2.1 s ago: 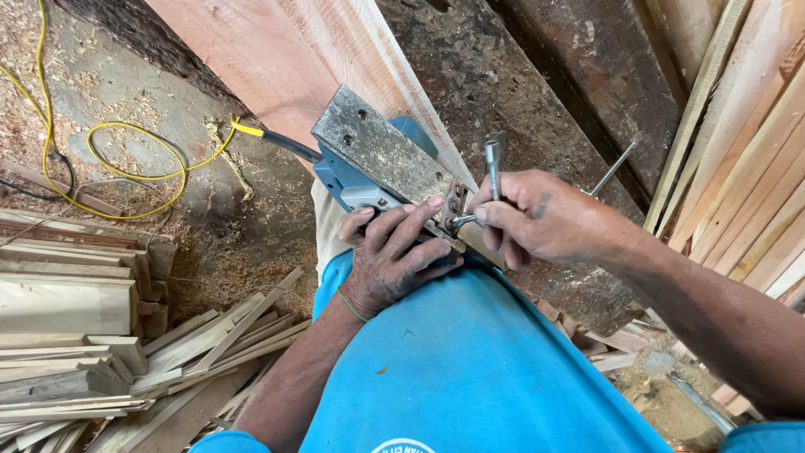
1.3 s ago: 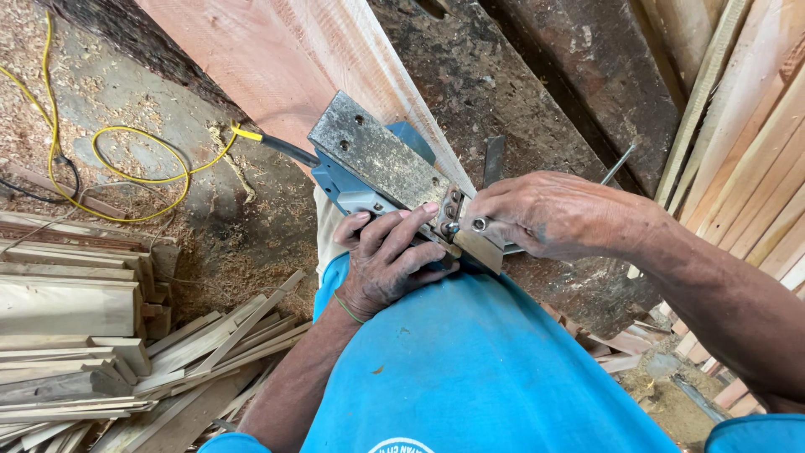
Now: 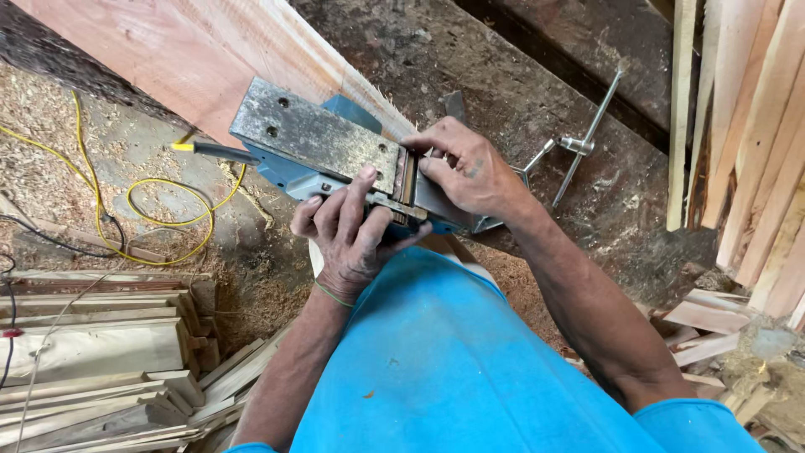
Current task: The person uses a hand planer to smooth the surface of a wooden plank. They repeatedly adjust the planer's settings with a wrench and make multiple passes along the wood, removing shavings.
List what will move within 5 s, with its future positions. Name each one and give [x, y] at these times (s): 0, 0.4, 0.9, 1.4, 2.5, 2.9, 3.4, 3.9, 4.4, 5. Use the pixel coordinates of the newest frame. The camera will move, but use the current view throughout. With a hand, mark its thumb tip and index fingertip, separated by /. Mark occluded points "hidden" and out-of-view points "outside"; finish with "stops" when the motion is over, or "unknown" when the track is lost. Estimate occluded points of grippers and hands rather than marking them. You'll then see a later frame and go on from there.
blue electric hand planer: [346, 157] [347, 161] [363, 157] [376, 154] [368, 142] [375, 139] [371, 143] [366, 134] [359, 131] [355, 129]
left hand: [429, 224]/[385, 214] [432, 218]/[385, 210] [450, 219]/[402, 216] [459, 218]/[426, 192] [449, 217]/[416, 184] [450, 214]/[394, 205] [455, 222]/[413, 185] [428, 237]/[423, 169] [417, 240]/[419, 172] [414, 246]/[419, 157]
right hand: [424, 164]/[404, 144] [415, 164]/[409, 143] [436, 159]/[437, 150] [461, 154]/[448, 151] [448, 151]/[426, 126] [451, 150]/[430, 137] [453, 151]/[427, 139] [445, 181]/[441, 116] [435, 187]/[430, 119] [428, 187]/[433, 115]

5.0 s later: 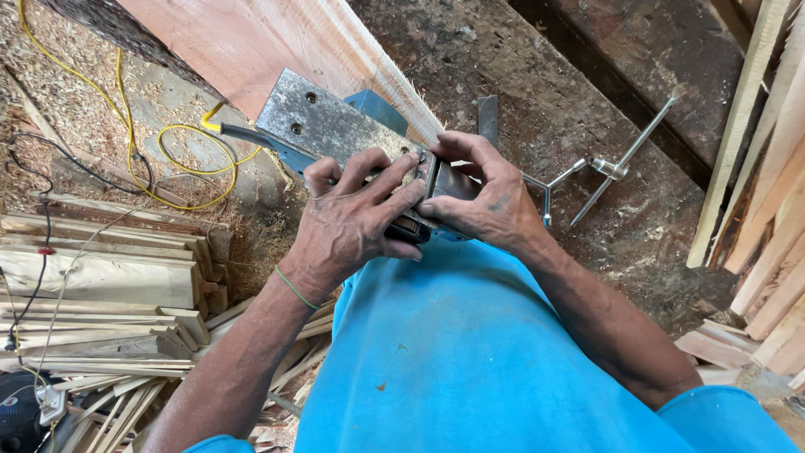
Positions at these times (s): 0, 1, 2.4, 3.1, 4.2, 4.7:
blue electric hand planer: [361, 145] [367, 147] [367, 149] [362, 147] [376, 156] [366, 165]
Y-shaped metal socket wrench: [548, 186] [548, 186] [548, 186] [548, 186] [559, 197] [485, 174]
left hand: [405, 268]/[421, 183] [415, 267]/[427, 179] [416, 267]/[426, 188] [413, 270]/[425, 178] [416, 262]/[429, 187] [432, 245]/[394, 228]
right hand: [426, 214]/[445, 137] [459, 175]/[443, 160] [430, 216]/[437, 142] [419, 213]/[440, 145] [546, 195]/[544, 188] [485, 192]/[474, 183]

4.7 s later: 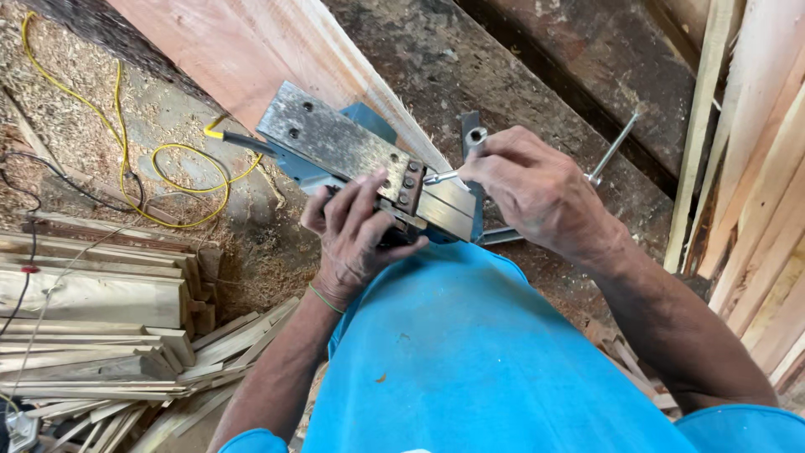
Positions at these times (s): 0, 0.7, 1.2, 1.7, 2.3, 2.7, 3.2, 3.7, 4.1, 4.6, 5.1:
blue electric hand planer: [362, 164] [357, 166] [355, 179] [365, 176] [365, 176] [367, 180] [363, 177] [363, 171] [353, 174] stops
Y-shaped metal socket wrench: [473, 161] [499, 130] [516, 155] [517, 152] [517, 152] [517, 152] [517, 152] [517, 152] [517, 152] [520, 155] [447, 177]
left hand: [425, 241]/[388, 222] [423, 235]/[384, 226] [404, 220]/[401, 235] [395, 226]/[403, 236] [407, 224]/[401, 237] [412, 223]/[402, 239] [416, 223]/[402, 239] [408, 216]/[417, 203] [424, 220]/[409, 204] [424, 224]/[411, 210] [424, 226]/[409, 210]
right hand: [474, 184]/[463, 176] [501, 134]/[491, 135] [501, 149]/[514, 126] [437, 195]/[423, 147] [430, 225]/[439, 157] [425, 220]/[429, 159] [429, 216]/[427, 160] [447, 204]/[446, 146] [547, 161]/[535, 149] [531, 159]/[514, 155] [463, 167]/[439, 164]

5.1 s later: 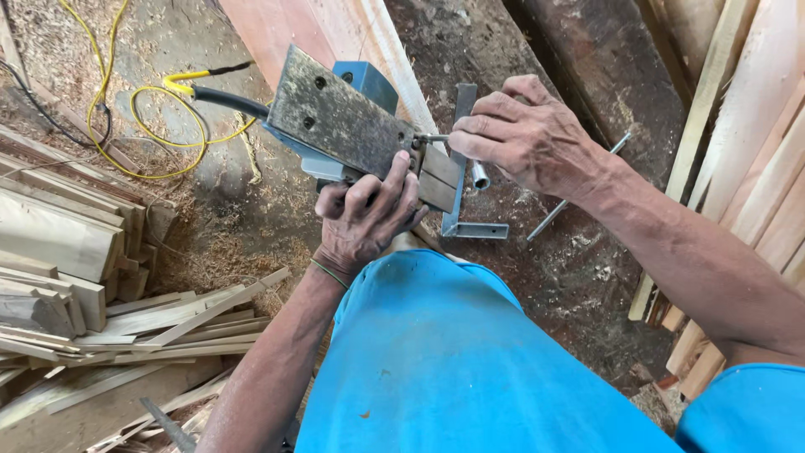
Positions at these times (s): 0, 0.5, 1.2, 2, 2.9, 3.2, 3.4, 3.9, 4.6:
Y-shaped metal socket wrench: [468, 142] [495, 113] [485, 114] [456, 136] [458, 131] [452, 135] [451, 130] [465, 136] [444, 178]
left hand: [422, 203]/[412, 181] [419, 203]/[411, 181] [418, 203]/[410, 180] [421, 202]/[413, 178] [422, 202]/[412, 178] [422, 201]/[411, 178] [423, 201]/[411, 181] [410, 229]/[392, 213] [390, 209]/[396, 205]
right hand: [476, 147]/[453, 139] [498, 114]/[486, 111] [479, 114]/[485, 108] [462, 147]/[446, 134] [461, 139]/[450, 132] [444, 138]/[462, 128] [441, 129]/[452, 149] [461, 150]/[469, 143] [451, 180]/[438, 159]

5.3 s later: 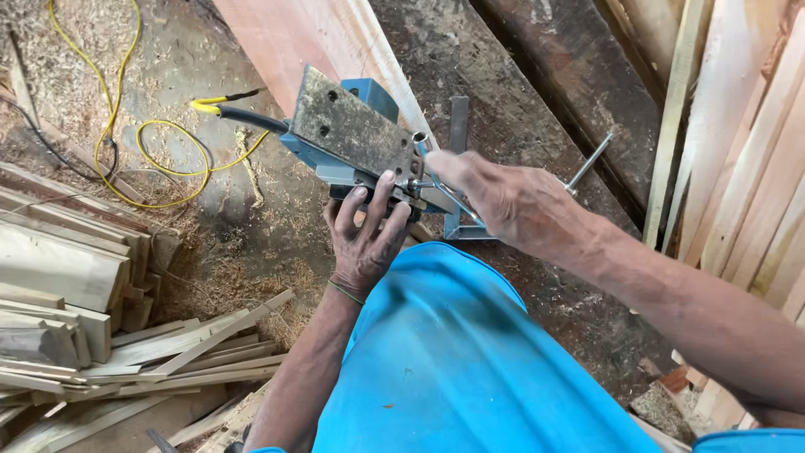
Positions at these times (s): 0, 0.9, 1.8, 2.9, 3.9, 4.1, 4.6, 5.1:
blue electric hand planer: [362, 146] [380, 144] [361, 113] [370, 110] [361, 109] [357, 106] [361, 111] [362, 112]
Y-shaped metal socket wrench: [438, 182] [485, 144] [513, 156] [511, 184] [459, 143] [454, 136] [452, 136] [461, 124]
left hand: [406, 214]/[403, 207] [415, 209]/[385, 183] [415, 179]/[371, 159] [409, 206]/[383, 174] [397, 204]/[382, 171] stops
right hand: [463, 193]/[437, 161] [480, 126]/[487, 133] [404, 171]/[430, 117] [503, 182]/[506, 176] [443, 129]/[441, 140] [434, 121]/[433, 142] [433, 134]/[432, 144] [434, 116]/[431, 135]

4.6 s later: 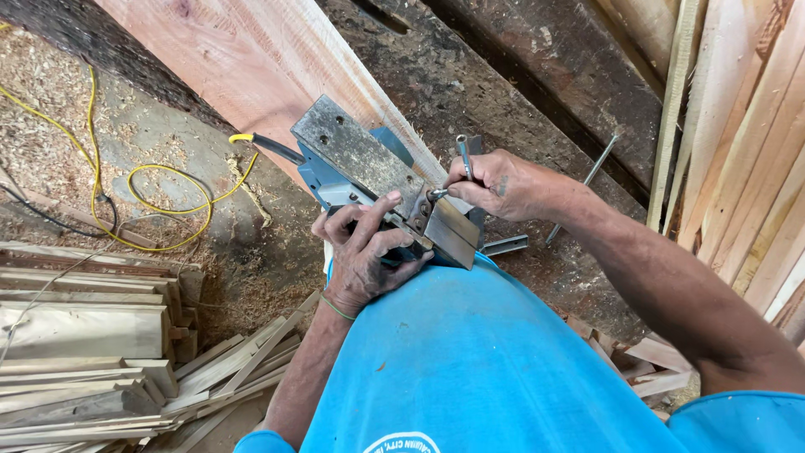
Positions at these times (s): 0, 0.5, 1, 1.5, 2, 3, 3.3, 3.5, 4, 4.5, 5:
blue electric hand planer: [377, 179] [380, 181] [367, 177] [371, 181] [379, 180] [373, 174] [374, 170] [372, 175] [365, 177] [381, 198] [386, 219]
Y-shaped metal socket wrench: [468, 182] [481, 181] [456, 207] [448, 220] [446, 219] [453, 189] [452, 189] [440, 200] [522, 167] [509, 221] [509, 221]
left hand: [428, 261]/[408, 242] [427, 262]/[411, 241] [424, 260]/[402, 241] [420, 258]/[402, 241] [422, 263]/[402, 240] [421, 263]/[401, 242] [422, 263]/[400, 241] [420, 264]/[399, 239] [416, 249]/[396, 232] [418, 234]/[377, 218] [415, 234]/[375, 224]
right hand: [452, 190]/[450, 195] [456, 184]/[454, 200] [437, 205]/[450, 229] [443, 225]/[432, 226] [453, 217]/[427, 216] [445, 201]/[443, 206] [443, 204]/[443, 214] [445, 209]/[441, 207] [525, 191]/[513, 186] [479, 242]/[493, 225] [451, 250]/[463, 235]

